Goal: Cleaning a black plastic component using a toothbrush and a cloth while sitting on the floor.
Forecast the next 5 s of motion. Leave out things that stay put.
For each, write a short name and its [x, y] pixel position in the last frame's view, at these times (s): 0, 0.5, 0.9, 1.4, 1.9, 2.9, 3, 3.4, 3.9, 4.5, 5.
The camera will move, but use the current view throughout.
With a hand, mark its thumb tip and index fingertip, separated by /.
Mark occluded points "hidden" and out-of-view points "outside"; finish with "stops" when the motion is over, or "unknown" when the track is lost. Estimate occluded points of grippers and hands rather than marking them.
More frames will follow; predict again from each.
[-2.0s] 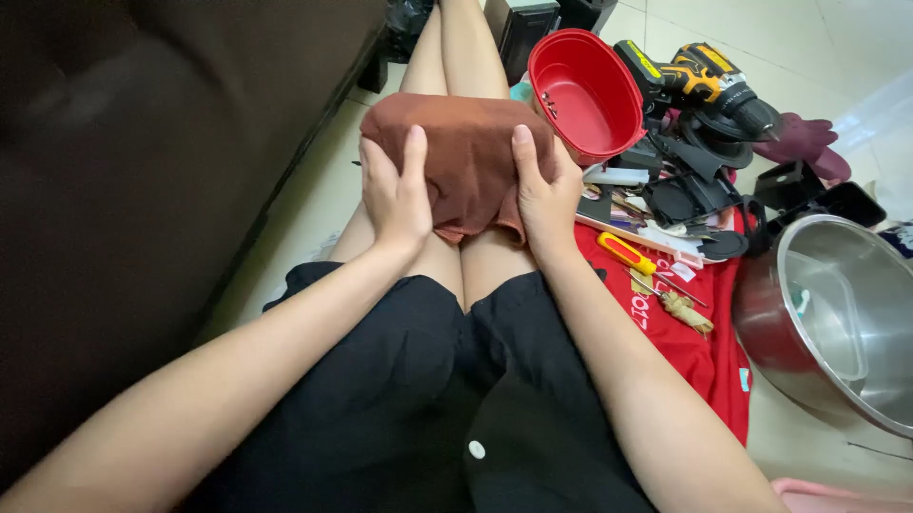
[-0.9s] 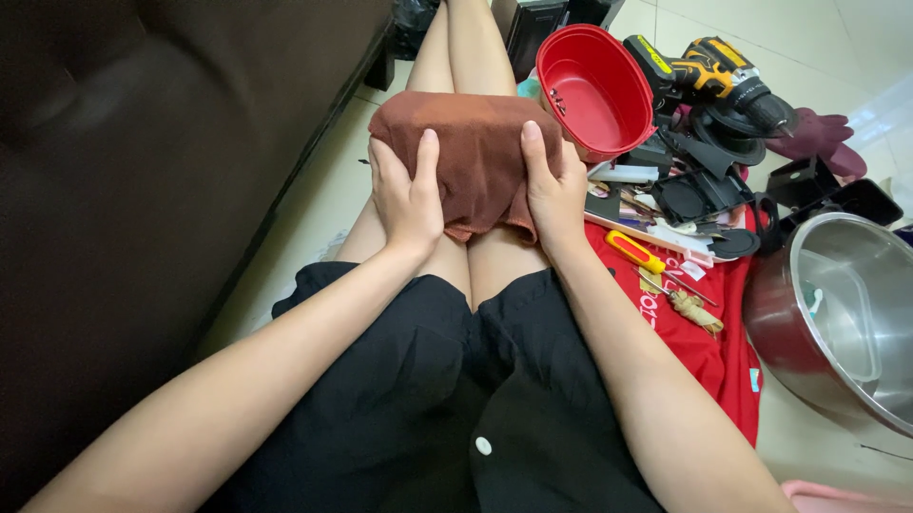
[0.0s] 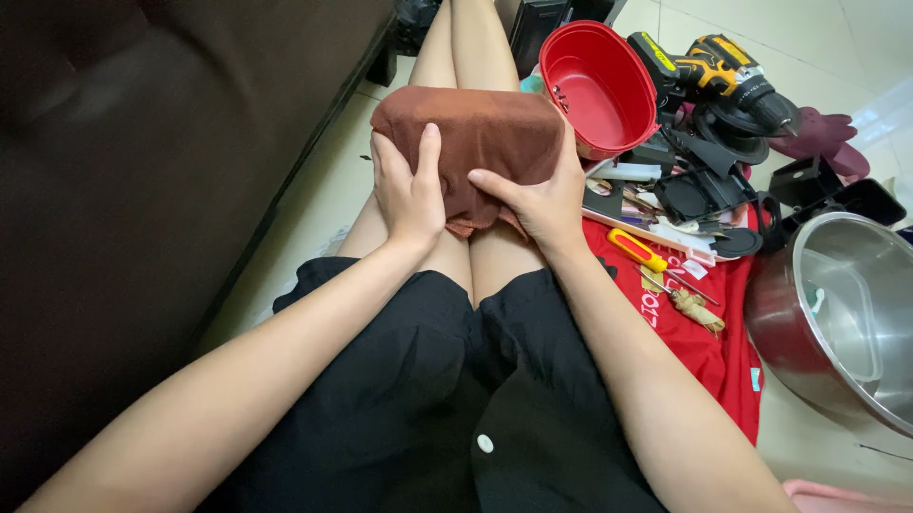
brown cloth: [469, 147] [469, 140] [469, 139] [472, 143] [473, 142] [477, 136] [467, 130] [497, 109] [632, 151] [710, 193] [746, 196]
left hand: [436, 117]/[381, 122] [489, 166]/[395, 120] [490, 165]/[391, 124] [480, 148]/[390, 133] [481, 147]/[391, 129] [480, 176]/[444, 126] [469, 165]/[434, 127] [505, 139]/[462, 103] [645, 176]/[586, 107] [727, 220]/[654, 153] [779, 242]/[700, 158]
right hand: [468, 177]/[539, 100] [510, 139]/[529, 128] [508, 143]/[531, 122] [498, 150]/[536, 116] [498, 149]/[539, 114] [483, 155]/[529, 107] [479, 139]/[527, 89] [526, 101]/[571, 68] [701, 132]/[717, 135] [820, 180]/[806, 192] [892, 193]/[878, 202]

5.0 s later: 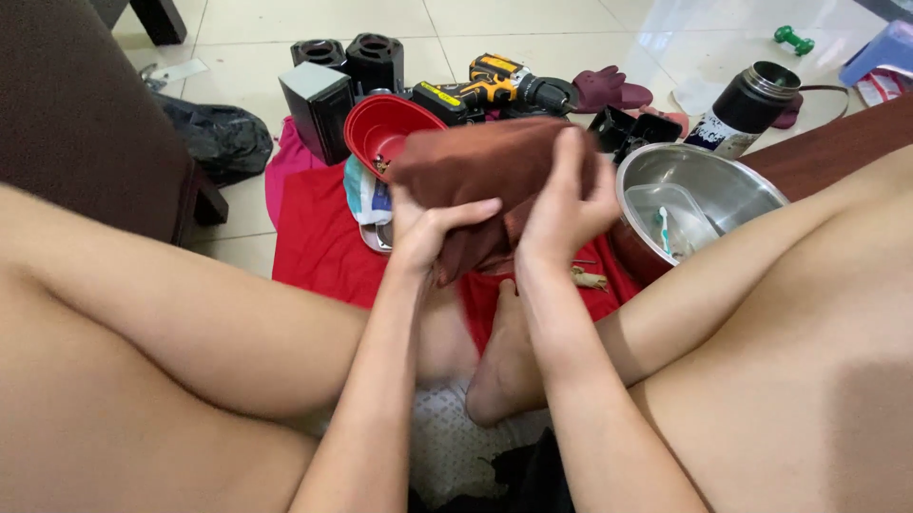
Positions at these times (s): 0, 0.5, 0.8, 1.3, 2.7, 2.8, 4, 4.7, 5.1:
brown cloth: [478, 174] [490, 224] [522, 224] [525, 226] [452, 321] [450, 321] [440, 317] [447, 285] [461, 260]
left hand: [513, 204]/[439, 153] [456, 246]/[405, 203] [465, 244]/[410, 177] [459, 241]/[387, 187] [418, 270]/[396, 258] [419, 270]/[396, 259] [415, 272]/[392, 257] [400, 260]/[382, 285] [329, 222]/[335, 196]
right hand: [565, 124]/[569, 131] [524, 191]/[530, 195] [547, 186]/[561, 197] [530, 197]/[537, 202] [486, 229]/[490, 234] [490, 231]/[493, 237] [479, 225]/[486, 234] [469, 247]/[501, 240] [555, 176]/[548, 173]

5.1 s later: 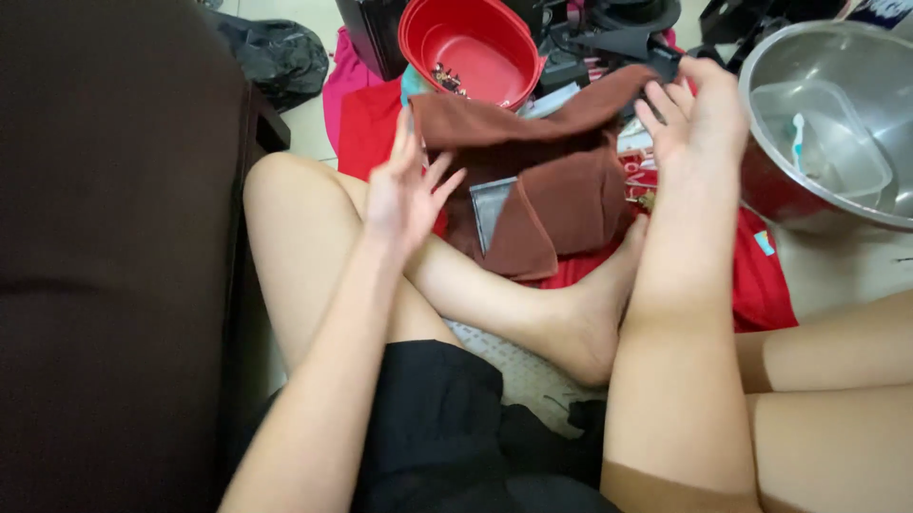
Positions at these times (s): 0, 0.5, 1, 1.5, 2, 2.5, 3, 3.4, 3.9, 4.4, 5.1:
brown cloth: [542, 178] [528, 240] stops
black and silver speaker box with mesh front: [492, 211] [521, 204] [528, 172] [511, 153] [512, 143] [544, 25] outside outside outside outside outside
left hand: [410, 138]/[412, 107] [535, 206]/[486, 187] [496, 176]/[485, 172] [455, 153]/[472, 157] [462, 130]/[477, 151] [348, 78]/[340, 77] [369, 137]/[362, 141] [385, 129]/[354, 108] [381, 124]/[354, 112] [381, 105]/[342, 96] [376, 99]/[337, 90]
right hand: [694, 64]/[678, 60] [538, 150]/[579, 151] [534, 124]/[561, 95] [575, 135]/[548, 120] [563, 117]/[560, 92] [615, 28]/outside outside outside outside outside outside

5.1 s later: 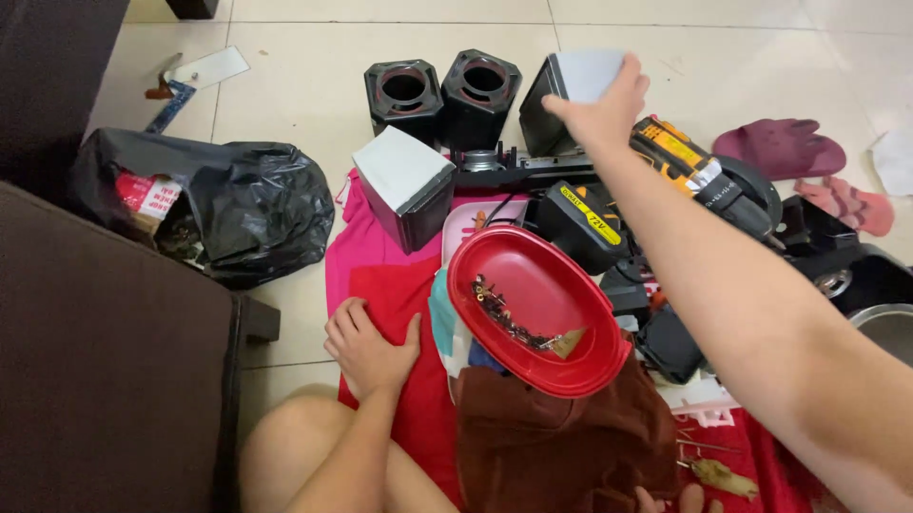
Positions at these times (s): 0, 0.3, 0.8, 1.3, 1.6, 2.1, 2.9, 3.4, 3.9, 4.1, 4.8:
black and silver speaker box with mesh front: [571, 100] [566, 82] [553, 93] [564, 99] [574, 119] stops
left hand: [415, 317]/[366, 301] [415, 316]/[366, 300] [418, 313]/[370, 298] [419, 313]/[372, 298] [420, 315]/[373, 299] [416, 313]/[365, 297] [427, 349]/[412, 341] [437, 356]/[414, 379] [437, 354]/[421, 378] stops
right hand: [552, 99]/[629, 53] [549, 84]/[624, 40] [535, 78]/[595, 64] [570, 119]/[553, 69] [578, 129]/[550, 64] [649, 163]/[674, 114] [786, 459]/[781, 472] [770, 457]/[750, 460] [772, 445]/[736, 472] [787, 460]/[733, 474] [668, 366]/[694, 382]

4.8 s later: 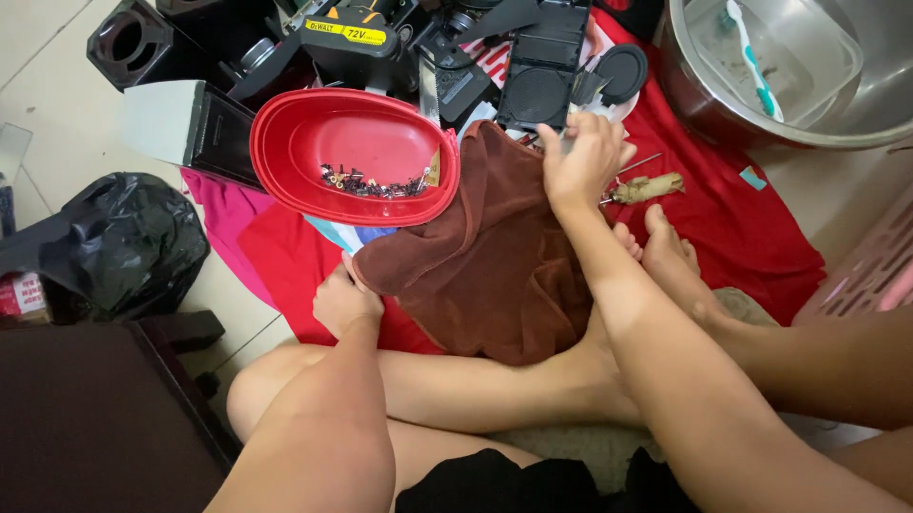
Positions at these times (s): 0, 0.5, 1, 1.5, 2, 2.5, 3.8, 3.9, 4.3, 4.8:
brown cloth: [485, 256] [485, 256] [485, 256] [485, 256] [485, 256] [489, 238] [660, 357] [704, 411] [593, 318] [527, 293]
black plastic housing piece: hidden hidden outside outside outside [646, 67] [631, 129] [621, 148] [632, 200] [596, 188]
left hand: [346, 254]/[358, 280] [352, 256]/[353, 283] [340, 249]/[342, 265] [341, 246]/[344, 267] [341, 241]/[344, 260] [339, 250]/[332, 260] [625, 377]/[621, 364] outside/[693, 504] [601, 335]/[587, 266] [434, 273]/[411, 218]
right hand: [538, 128]/[566, 126] [561, 115]/[557, 112] outside outside outside [678, 145]/[674, 119] [652, 203]/[651, 184] [632, 206]/[632, 186] [577, 277]/[576, 242] [604, 283]/[590, 263]

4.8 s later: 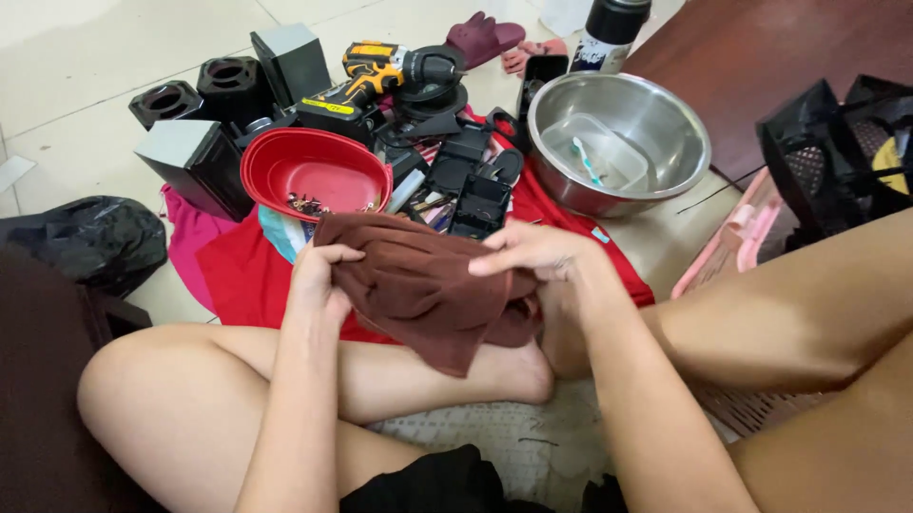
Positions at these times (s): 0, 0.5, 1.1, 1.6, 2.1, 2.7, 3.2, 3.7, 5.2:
brown cloth: [428, 285] [413, 270] [388, 308] [415, 321] [399, 329] [442, 324] [453, 295] [436, 237] [495, 257]
left hand: [356, 258]/[344, 219] [316, 227]/[325, 229] [358, 270]/[325, 272] [394, 253]/[364, 257] [400, 267]/[345, 281] [421, 273]/[400, 260] [453, 279]/[416, 264] [458, 222]/[420, 209] [451, 326]/[467, 297]
right hand: [479, 269]/[473, 262] [444, 185]/[441, 183] [384, 227]/[388, 212] [435, 279]/[440, 271] [419, 306]/[433, 299] [439, 291]/[448, 286] [422, 281]/[420, 280] [402, 288]/[394, 283] [510, 208]/[511, 210]

